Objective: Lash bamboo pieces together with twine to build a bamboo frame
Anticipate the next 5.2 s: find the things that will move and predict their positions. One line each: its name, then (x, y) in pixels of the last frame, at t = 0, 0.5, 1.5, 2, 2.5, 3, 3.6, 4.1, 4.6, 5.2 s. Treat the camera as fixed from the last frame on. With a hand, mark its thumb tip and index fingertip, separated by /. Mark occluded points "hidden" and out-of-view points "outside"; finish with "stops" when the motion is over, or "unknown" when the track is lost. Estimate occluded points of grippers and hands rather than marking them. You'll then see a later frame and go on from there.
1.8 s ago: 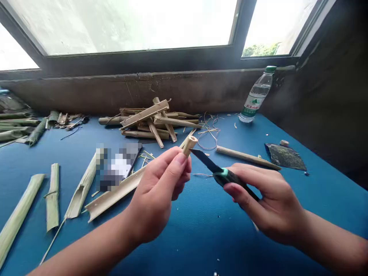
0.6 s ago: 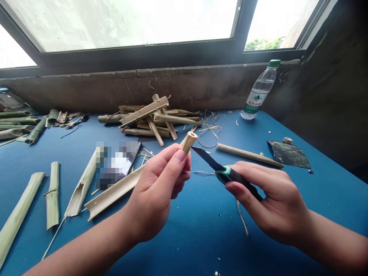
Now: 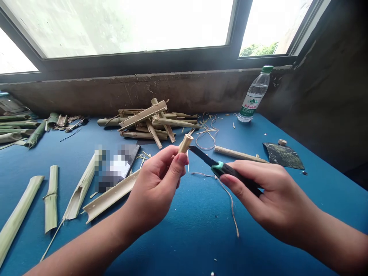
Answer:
thin bamboo tube with tapered end: (184, 146) (184, 147) (173, 150) (168, 186) (183, 196) (184, 180) (183, 214) (147, 215) (187, 215) (186, 194)
green and black utility knife: (227, 171) (226, 173) (234, 167) (217, 157) stops
short piece of twine: (229, 193) (229, 193) (229, 193) (224, 208) (239, 209) (267, 218) hidden hidden (230, 189) (226, 192)
left hand: (188, 155)/(189, 168) (186, 154)/(192, 168) (180, 155)/(165, 186) (181, 154)/(170, 200) (198, 172)/(186, 207) (200, 193)/(203, 185) (209, 234)/(185, 225) unknown
right hand: (221, 181)/(232, 194) (218, 181)/(229, 198) (230, 169)/(240, 168) (200, 175)/(198, 176) (219, 166)/(215, 165) (225, 166)/(221, 171) (225, 182)/(224, 185) (228, 201)/(225, 200) (226, 184)/(223, 186) (216, 188)/(213, 190)

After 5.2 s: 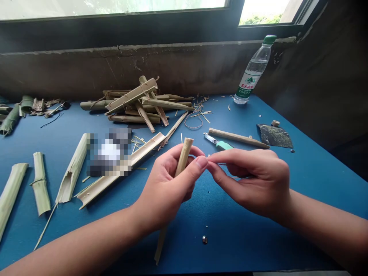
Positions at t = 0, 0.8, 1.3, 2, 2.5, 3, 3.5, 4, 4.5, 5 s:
thin bamboo tube with tapered end: (178, 172) (156, 166) (151, 163) (179, 164) (177, 164) (174, 159) (175, 168) (179, 170) (178, 179) (175, 173)
left hand: (210, 156)/(203, 161) (178, 129)/(170, 141) (167, 124)/(162, 134) (207, 153)/(198, 171) (204, 149)/(196, 170) (195, 144)/(201, 168) (207, 156)/(197, 174) (214, 159)/(201, 178) (222, 172)/(203, 180) (215, 172)/(199, 174)
right hand: (208, 165)/(205, 167) (208, 144)/(206, 156) (239, 111)/(213, 146) (209, 162)/(208, 160) (209, 164)/(210, 165) (209, 165)/(210, 163) (208, 168)/(209, 167) (210, 171)/(209, 167) (215, 166)/(215, 171) (206, 170)/(206, 165)

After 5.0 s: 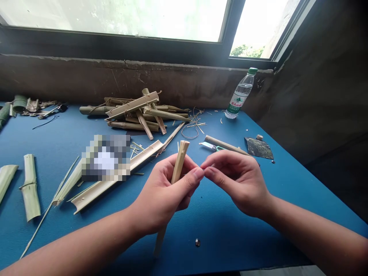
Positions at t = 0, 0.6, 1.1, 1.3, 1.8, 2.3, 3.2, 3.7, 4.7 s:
thin bamboo tube with tapered end: (176, 176) (176, 177) (178, 190) (171, 179) (168, 188) (167, 163) (173, 160) (179, 161) (177, 152)
short piece of twine: (204, 170) (210, 185) (213, 187) (217, 188) (213, 187) (165, 223) (180, 162) (179, 218) (188, 161)
left hand: (209, 175)/(195, 178) (209, 170)/(197, 178) (189, 150)/(190, 191) (190, 152)/(168, 201) (181, 157)/(169, 203) (177, 160)/(167, 205) (181, 160)/(175, 205) (180, 165)/(178, 205) (179, 158)/(188, 186)
right hand: (201, 174)/(202, 170) (204, 172)/(205, 172) (221, 158)/(221, 162) (215, 171)/(219, 168) (213, 174)/(219, 170) (172, 172)/(175, 174) (181, 168)/(181, 168) (184, 165)/(184, 166) (195, 163)/(196, 162)

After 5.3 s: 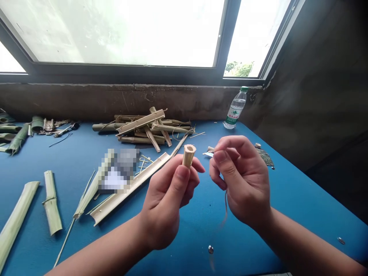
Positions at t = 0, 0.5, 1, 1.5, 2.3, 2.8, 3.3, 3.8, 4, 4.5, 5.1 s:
thin bamboo tube with tapered end: (187, 159) (195, 161) (197, 160) (200, 164) (189, 154) (188, 154) (188, 162) (187, 154) (189, 156) (194, 162) (195, 166)
short piece of twine: (226, 201) (221, 209) (223, 200) (228, 194) (205, 187) (212, 182) (217, 178) (218, 184) (199, 162) (217, 202) (223, 203)
left hand: (184, 167)/(204, 176) (195, 168)/(203, 171) (197, 165)/(201, 177) (208, 174)/(204, 174) (198, 158)/(189, 168) (196, 160)/(188, 169) (197, 167)/(191, 172) (192, 159)/(186, 167) (197, 161)/(187, 171) (207, 170)/(194, 175) (211, 180)/(199, 176)
right hand: (216, 151)/(217, 155) (203, 167)/(202, 158) (199, 166)/(203, 159) (203, 173)/(210, 163) (211, 152)/(202, 150) (215, 148)/(208, 151) (226, 150)/(216, 163) (208, 153)/(205, 140) (203, 166)/(203, 162) (202, 167)/(208, 173) (199, 165)/(208, 176)

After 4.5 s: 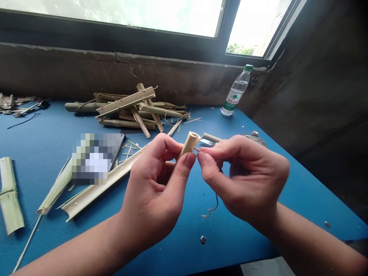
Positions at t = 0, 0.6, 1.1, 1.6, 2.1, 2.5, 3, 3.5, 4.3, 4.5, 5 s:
thin bamboo tube with tapered end: (187, 148) (189, 153) (171, 176) (190, 184) (188, 196) (195, 197) (220, 190) (222, 185) (220, 172) (219, 177) (214, 182)
short piece of twine: (216, 199) (228, 206) (213, 180) (217, 203) (214, 206) (214, 196) (213, 200) (216, 193) (222, 185) (220, 189) (218, 197)
left hand: (205, 159)/(188, 165) (209, 171)/(194, 166) (180, 139)/(192, 147) (186, 141)/(193, 137) (187, 143)/(180, 155) (176, 135)/(180, 132) (192, 153)/(193, 146) (193, 159)/(194, 148) (192, 151)/(187, 146) (187, 157)/(187, 145) (185, 158)/(189, 151)
right hand: (198, 155)/(205, 162) (195, 151)/(207, 167) (200, 137)/(201, 151) (182, 179)/(182, 170) (178, 168)/(177, 178) (182, 169)/(185, 172) (190, 151)/(189, 164) (196, 145)/(202, 165) (189, 164)/(191, 161) (185, 169)/(189, 167) (182, 174)/(185, 167)

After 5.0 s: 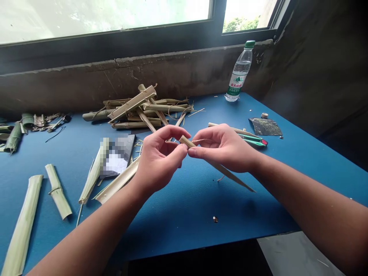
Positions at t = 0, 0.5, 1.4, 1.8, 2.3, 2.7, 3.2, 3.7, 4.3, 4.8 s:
thin bamboo tube with tapered end: (217, 165) (210, 160) (207, 157) (216, 163) (207, 166) (203, 165) (200, 168) (216, 171) (212, 165) (207, 173)
short piece of twine: (221, 177) (221, 168) (214, 169) (211, 170) (203, 179) (200, 181) (197, 182) (200, 180) (206, 178) (204, 183)
left hand: (188, 147)/(191, 140) (190, 138)/(191, 137) (190, 144)/(188, 149) (180, 149)/(174, 159) (187, 139)/(191, 141) (190, 142)/(189, 134) (184, 139)/(185, 144) (172, 132)/(171, 137) (188, 133)/(185, 151) (195, 141)/(185, 157)
right hand: (186, 160)/(189, 155) (187, 151)/(198, 143) (192, 136)/(205, 138) (201, 124)/(198, 134) (191, 145)/(202, 146) (184, 148)/(200, 146) (180, 156)/(194, 150) (190, 142)/(196, 152) (191, 144)/(202, 147) (189, 148)/(208, 152)

